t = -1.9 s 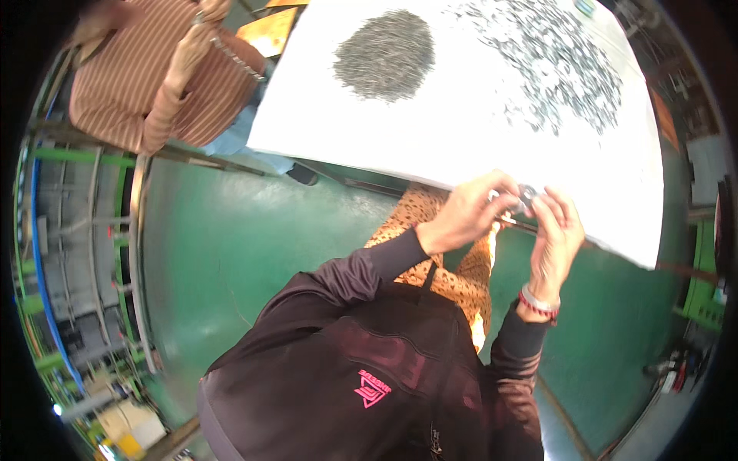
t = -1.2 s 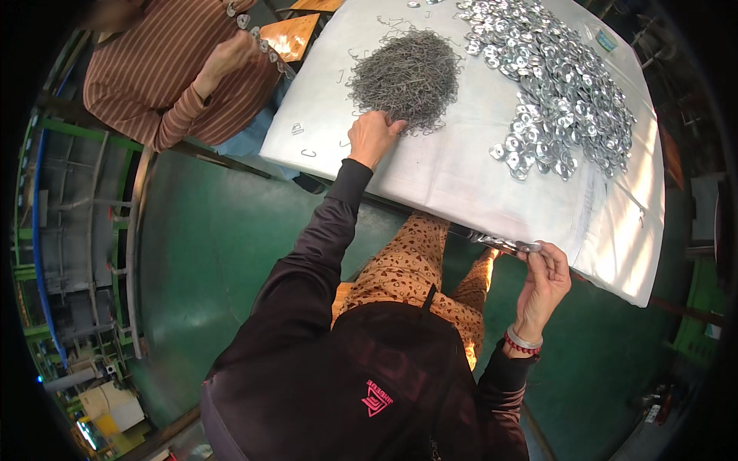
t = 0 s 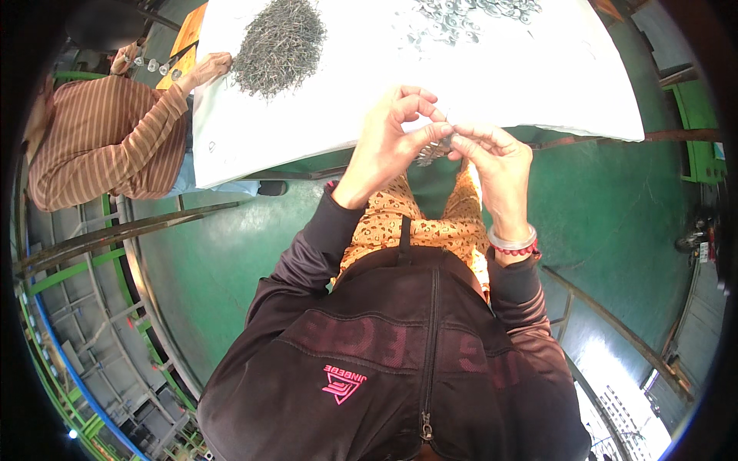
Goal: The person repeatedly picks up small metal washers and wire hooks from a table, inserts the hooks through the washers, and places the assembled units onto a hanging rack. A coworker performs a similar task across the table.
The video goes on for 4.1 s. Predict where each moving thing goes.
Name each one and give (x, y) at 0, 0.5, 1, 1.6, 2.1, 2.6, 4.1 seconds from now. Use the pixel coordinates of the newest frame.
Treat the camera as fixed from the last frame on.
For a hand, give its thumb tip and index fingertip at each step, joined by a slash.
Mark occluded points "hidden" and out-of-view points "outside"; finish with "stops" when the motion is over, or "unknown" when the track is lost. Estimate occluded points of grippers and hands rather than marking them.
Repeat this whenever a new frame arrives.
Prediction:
chain of metal washers and wire hooks: (436, 150) (457, 134) (448, 130) (445, 126) (424, 138) (437, 139) (455, 135)
metal washer: hidden hidden (433, 77) (450, 102) (446, 121) (456, 122) hidden
left hand: (446, 131)/(438, 121) (442, 139)/(448, 132) (437, 129)/(435, 121) (449, 122)/(431, 108) (297, 86)/(292, 89) (291, 81)/(290, 82) (440, 137)/(442, 132)
right hand: (457, 140)/(457, 124) (438, 65)/(435, 54) (434, 75)/(435, 69) (463, 104)/(463, 89) (459, 126)/(458, 110) (468, 128)/(468, 111) (437, 67)/(437, 56)

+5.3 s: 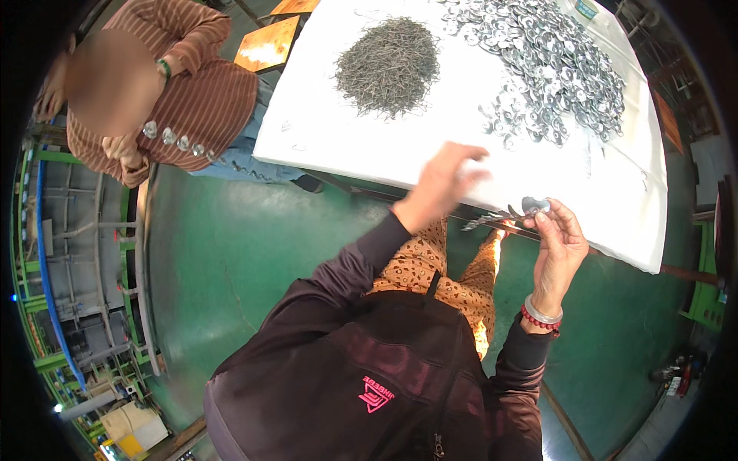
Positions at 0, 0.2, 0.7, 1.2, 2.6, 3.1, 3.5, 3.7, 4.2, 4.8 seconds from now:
chain of metal washers and wire hooks: (507, 214) (512, 218) (511, 220) (515, 225) (530, 185) (535, 196) (515, 201) (516, 200) (541, 197) (535, 208)
metal washer: hidden hidden hidden hidden (540, 159) (548, 184) (542, 194) (542, 195) (556, 188) (555, 201)
left hand: (481, 172)/(484, 154) (414, 115)/(417, 114) (491, 160)/(489, 158) (533, 209)/(531, 204) (528, 183)/(530, 176) (536, 193)/(531, 182) (421, 124)/(420, 122) (411, 122)/(410, 120) (442, 113)/(442, 100) (387, 105)/(388, 105)
right hand: (541, 216)/(549, 197) (548, 216)/(554, 200) (536, 218)/(541, 200) (540, 221)/(547, 205) (549, 160)/(548, 148) (554, 189)/(558, 180) (548, 202)/(552, 193) (549, 203)/(552, 194) (563, 199)/(566, 188) (562, 211)/(566, 201)

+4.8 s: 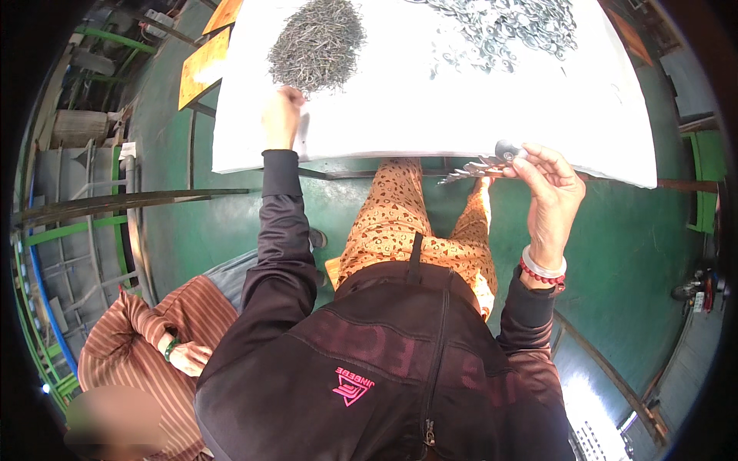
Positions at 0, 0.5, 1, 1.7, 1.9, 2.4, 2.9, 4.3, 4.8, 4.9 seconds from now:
chain of metal washers and wire hooks: (482, 167) (485, 176) (493, 178) (491, 195) (485, 189) (496, 184) (472, 194) (486, 214) (487, 221) (486, 223)
metal washer: hidden hidden hidden (501, 58) (513, 117) (521, 159) (512, 182) (503, 200) (512, 202) hidden
left hand: (296, 98)/(297, 97) (486, 161)/(488, 155) (494, 171)/(496, 163) (504, 177)/(506, 164) (500, 167)/(505, 155) (503, 176)/(504, 168) (323, 97)/(322, 94) (490, 199)/(492, 191) (496, 211)/(499, 195) (496, 210)/(500, 195)
right hand: (519, 163)/(524, 145) (514, 171)/(519, 153) (508, 175)/(510, 156) (504, 65)/(497, 53) (520, 122)/(519, 95) (524, 169)/(529, 147) (520, 193)/(524, 175) (516, 215)/(529, 185) (510, 216)/(529, 184) (507, 215)/(525, 183)

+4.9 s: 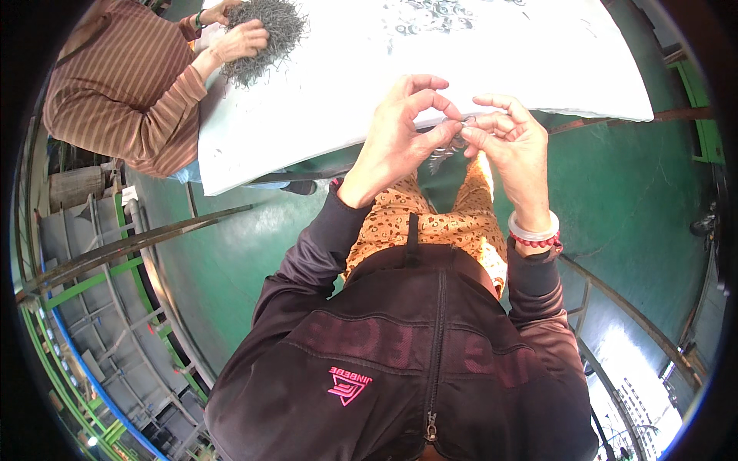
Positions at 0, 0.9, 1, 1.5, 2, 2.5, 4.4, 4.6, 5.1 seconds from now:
chain of metal washers and wire hooks: (450, 145) (446, 143) (443, 146) (464, 132) (450, 116) (452, 91) (439, 112) (464, 93) (636, 189)
wire hook: (464, 121) (464, 113) (460, 111) (455, 99) (449, 86) hidden hidden hidden hidden
metal washer: hidden hidden hidden hidden (421, 35) (459, 66) hidden hidden hidden
left hand: (454, 129)/(453, 115) (453, 128)/(455, 122) (452, 123)/(455, 119) (448, 142)/(451, 134) (448, 98)/(449, 91) (451, 82)/(448, 73) (449, 77)/(447, 71) (493, 52)/(489, 32) unknown
right hand: (466, 130)/(473, 100) (465, 126)/(466, 98) (462, 129)/(464, 101) (459, 63)/(453, 58) (428, 30)/(422, 19) (471, 67)/(469, 52) (467, 86)/(463, 70) (492, 68)/(493, 50) (672, 134)/(693, 134)

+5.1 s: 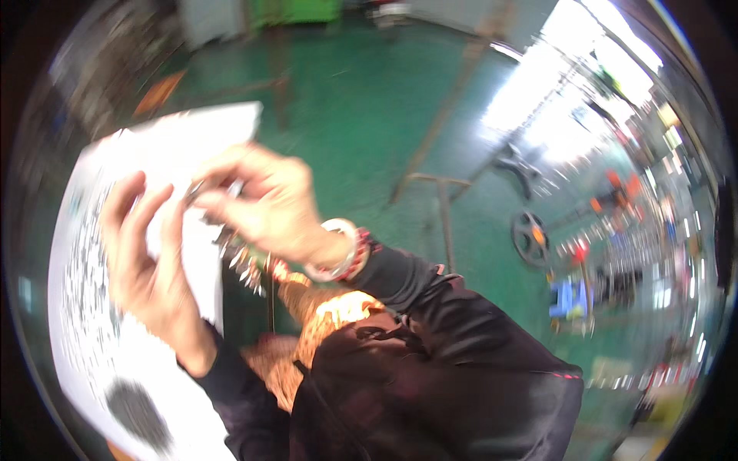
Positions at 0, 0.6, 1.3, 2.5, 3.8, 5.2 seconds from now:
chain of metal washers and wire hooks: (240, 254) (562, 183) (624, 239) (595, 239) hidden hidden
left hand: (168, 207)/(161, 183) (237, 247)/(239, 243) (226, 257)/(229, 245) (219, 258)/(220, 247) (177, 422)/(177, 421) (200, 360)/(199, 357)
right hand: (202, 208)/(199, 182) (649, 120)/(652, 108) (694, 181)/(696, 181) (694, 169)/(696, 162) (186, 332)/(165, 327) (152, 270)/(148, 256)

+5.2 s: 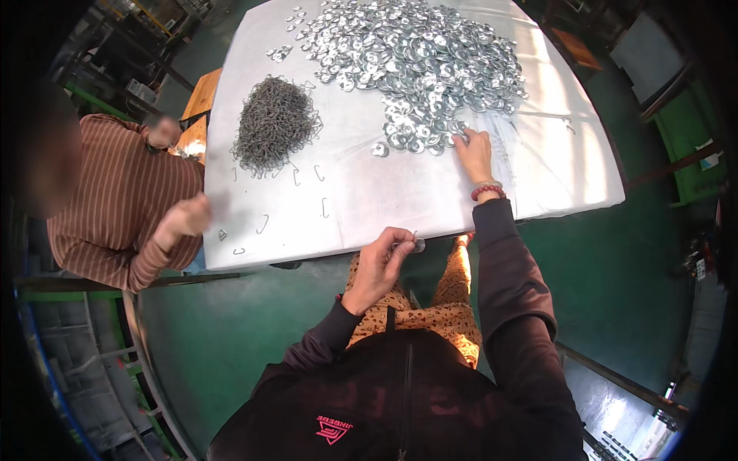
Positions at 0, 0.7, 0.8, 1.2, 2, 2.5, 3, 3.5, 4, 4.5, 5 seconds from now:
short chain of metal washers and wire hooks: (416, 244) (432, 243) (432, 243) (422, 238) (427, 254) (429, 260) (435, 278) (435, 257) (435, 251) (437, 252) (428, 266)
metal washer: (462, 137) (435, 231) (434, 231) (427, 231) (428, 247) hidden hidden hidden hidden hidden hidden
metal washer: hidden hidden hidden hidden hidden hidden hidden (441, 195) (440, 233) (439, 246) (430, 258)
left hand: (411, 246)/(412, 242) (423, 244)/(422, 238) (423, 245)/(420, 236) (339, 204)/(330, 209) (420, 249)/(421, 246) (426, 252)/(426, 249) (428, 275)/(430, 270) (426, 253)/(429, 248) (433, 246)/(423, 231) (312, 168)/(304, 178) (388, 220)/(389, 217)
right hand: (456, 137)/(467, 129) (440, 234)/(443, 211) (438, 235)/(441, 212) (433, 235)/(435, 218) (436, 253)/(436, 243) (440, 252)/(436, 243) (463, 149)/(454, 129) (446, 196)/(443, 183) (453, 235)/(450, 218) (451, 250)/(448, 240) (443, 259)/(439, 251)

